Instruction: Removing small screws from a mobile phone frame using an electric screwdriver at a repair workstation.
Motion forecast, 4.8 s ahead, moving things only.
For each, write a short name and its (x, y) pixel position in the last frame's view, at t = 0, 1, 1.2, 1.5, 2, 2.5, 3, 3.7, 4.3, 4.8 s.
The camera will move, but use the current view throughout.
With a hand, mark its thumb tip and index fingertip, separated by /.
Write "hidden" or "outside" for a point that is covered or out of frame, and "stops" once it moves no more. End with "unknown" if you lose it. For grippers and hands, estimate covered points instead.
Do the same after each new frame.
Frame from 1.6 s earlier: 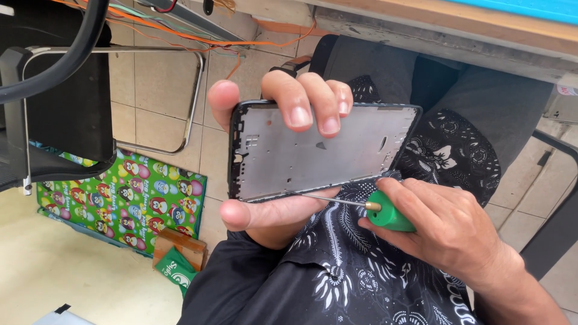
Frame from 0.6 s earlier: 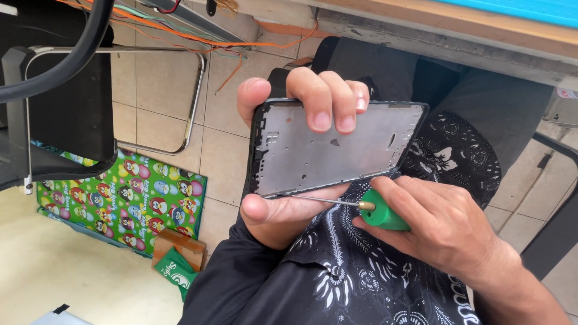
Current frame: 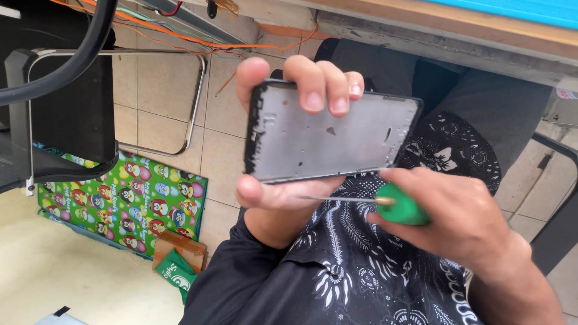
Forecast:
gray phone frame with black rim: (331, 133) (339, 143) (336, 146) (336, 146) (322, 129) (292, 102) (274, 106) (262, 106) (291, 124) (266, 113)
green electric screwdriver: (399, 205) (417, 204) (397, 207) (393, 208) (381, 220) (362, 240) (350, 246) (346, 244) (360, 241) (347, 249)
left hand: (243, 185)/(256, 71) (221, 127)/(277, 139) (230, 131)/(289, 139) (245, 120)/(298, 132) (215, 141)/(273, 139) (176, 204)/(233, 178) (159, 238)/(219, 192) (168, 248)/(221, 194) (145, 199)/(208, 177) (143, 232)/(209, 194)
right hand: (371, 219)/(386, 174) (389, 230)/(403, 181) (370, 227)/(387, 186) (364, 225)/(385, 185) (358, 245)/(365, 195) (342, 268)/(344, 232) (334, 279)/(332, 241) (328, 275)/(329, 235) (349, 271)/(336, 224) (332, 276)/(325, 239)

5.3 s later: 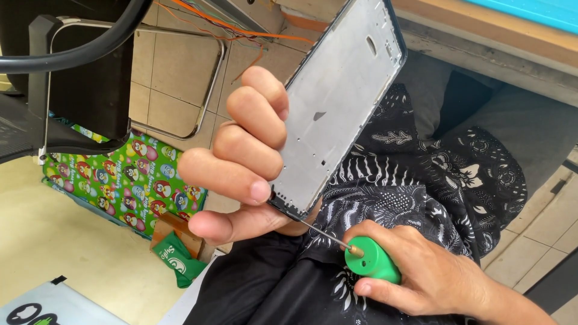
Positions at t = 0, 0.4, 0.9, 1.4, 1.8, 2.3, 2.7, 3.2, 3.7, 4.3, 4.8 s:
gray phone frame with black rim: (331, 107) (330, 104) (317, 101) (327, 103) (348, 107) (493, 165) (512, 156) (533, 160) (541, 160) (541, 171) (527, 157)
green electric screwdriver: (370, 259) (369, 259) (368, 259) (370, 253) (423, 233) (482, 214) (506, 217) (515, 201) (548, 225) (570, 237) (568, 212)
left hand: (195, 223)/(263, 189) (201, 228)/(265, 192) (208, 238)/(260, 190) (217, 229)/(276, 182) (185, 168)/(245, 153) (349, 183)/(411, 181) outside (549, 123)/(531, 123) (302, 127)/(294, 123) (275, 95)/(284, 94) (478, 167)/(491, 111)
right hand: (354, 288)/(346, 251) (354, 288)/(346, 251) (352, 287)/(346, 256) (351, 281)/(347, 249) (415, 262)/(394, 214) (516, 225)/(468, 174) (489, 224)/(491, 186) (474, 196)/(516, 168) outside/(553, 167) outside/(553, 178) (518, 242)/(523, 180)

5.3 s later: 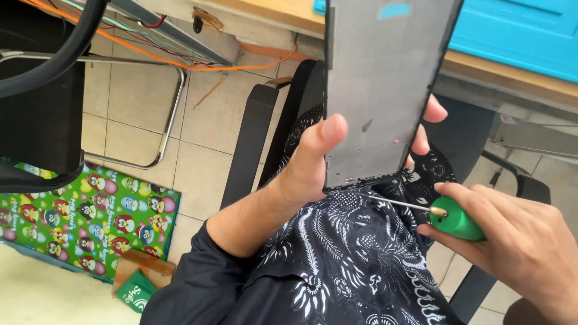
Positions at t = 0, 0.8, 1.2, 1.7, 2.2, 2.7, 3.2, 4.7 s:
gray phone frame with black rim: (379, 86) (399, 104) (376, 102) (379, 102) (328, 87) (260, 80) (249, 99) (183, 74)
green electric screwdriver: (455, 219) (441, 219) (426, 228) (423, 224) (401, 223) (395, 223) (378, 233) (408, 216)
left hand: (344, 116)/(429, 106) (373, 120)/(442, 130) (347, 122)/(332, 151) (350, 113)/(343, 130) (314, 115)/(382, 67) (287, 154)/(327, 102) (280, 161)/(368, 88) (182, 109)/(247, 25)
right hand: (422, 231)/(443, 189) (413, 229)/(425, 188) (404, 256)/(404, 205) (403, 253)/(402, 205) (382, 250)/(384, 200) (374, 242)/(378, 205) (360, 253)/(357, 220) (404, 218)/(416, 186)

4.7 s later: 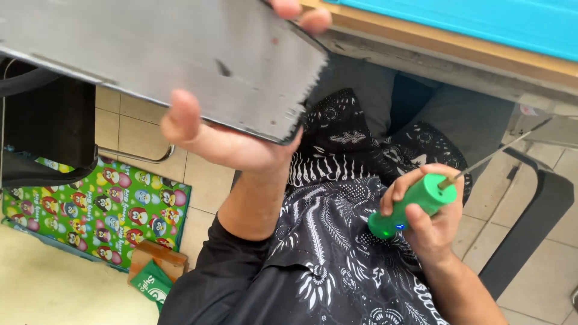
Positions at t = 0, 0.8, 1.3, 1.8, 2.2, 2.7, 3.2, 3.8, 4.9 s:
gray phone frame with black rim: (172, 54) (178, 78) (178, 84) (185, 86) (189, 88) (195, 87) (223, 80) (267, 122) (246, 161)
green electric screwdriver: (414, 205) (373, 207) (363, 207) (360, 207) (356, 205) (353, 205) (399, 181) (398, 164) (371, 211)
left hand: (174, 92)/outside (190, 169)/(297, 27) (192, 177)/(294, 36) (201, 175)/(303, 38) (205, 171)/(298, 40) (208, 159)/(296, 39) (222, 126)/(288, 34) (171, 162)/(180, 41) (144, 248)/(155, 93)
right hand: (409, 207)/(422, 175) (350, 227)/(356, 183) (341, 230)/(347, 185) (338, 229)/(344, 183) (334, 227)/(341, 181) (331, 229)/(335, 182) (391, 199)/(386, 151) (385, 169)/(401, 126) (347, 234)/(357, 191)

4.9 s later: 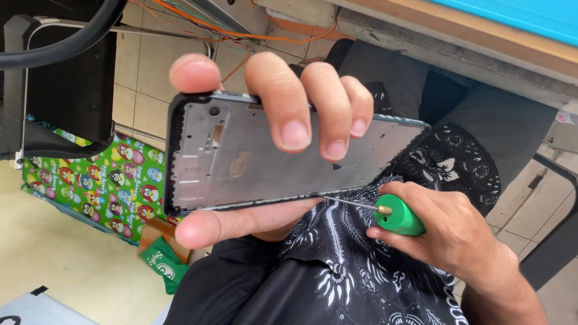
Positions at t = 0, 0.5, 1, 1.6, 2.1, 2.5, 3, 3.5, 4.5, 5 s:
gray phone frame with black rim: (289, 155) (301, 140) (304, 94) (314, 101) (378, 151) (382, 120) (342, 136) (339, 129) (350, 129) (351, 127)
green electric screwdriver: (398, 215) (390, 212) (418, 205) (423, 192) (473, 200) (448, 165) (416, 207) (399, 211) (390, 206) (384, 205)
left hand: (173, 239)/(202, 73) (198, 224)/(238, 48) (194, 118)/(223, 11) (169, 94)/(238, 75) (231, 72)/(298, 102) (327, 65)/(368, 70) (244, 115)/(292, 123) (248, 109)/(284, 118) (267, 100)/(297, 111) (269, 98)/(298, 109)
right hand: (370, 236)/(386, 192) (364, 234)/(377, 193) (415, 226)/(396, 178) (405, 214)/(407, 170) (464, 212)/(480, 177) (442, 146)/(468, 132) (386, 227)/(406, 181) (372, 233)/(385, 185) (362, 226)/(376, 181) (356, 225)/(369, 177)

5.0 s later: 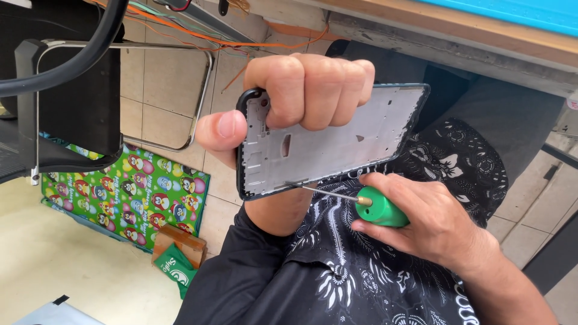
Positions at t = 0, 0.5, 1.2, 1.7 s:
gray phone frame with black rim: (327, 141) (327, 136) (322, 132) (401, 11)
green electric screwdriver: (380, 208) (383, 207) (370, 210) (463, 198)
left hand: (242, 120)/(277, 125) (254, 116)/(290, 125) (258, 111)/(291, 122) outside
right hand: (353, 229)/(364, 181) (359, 233)/(366, 181) (346, 236)/(353, 186) (445, 222)/(439, 173)

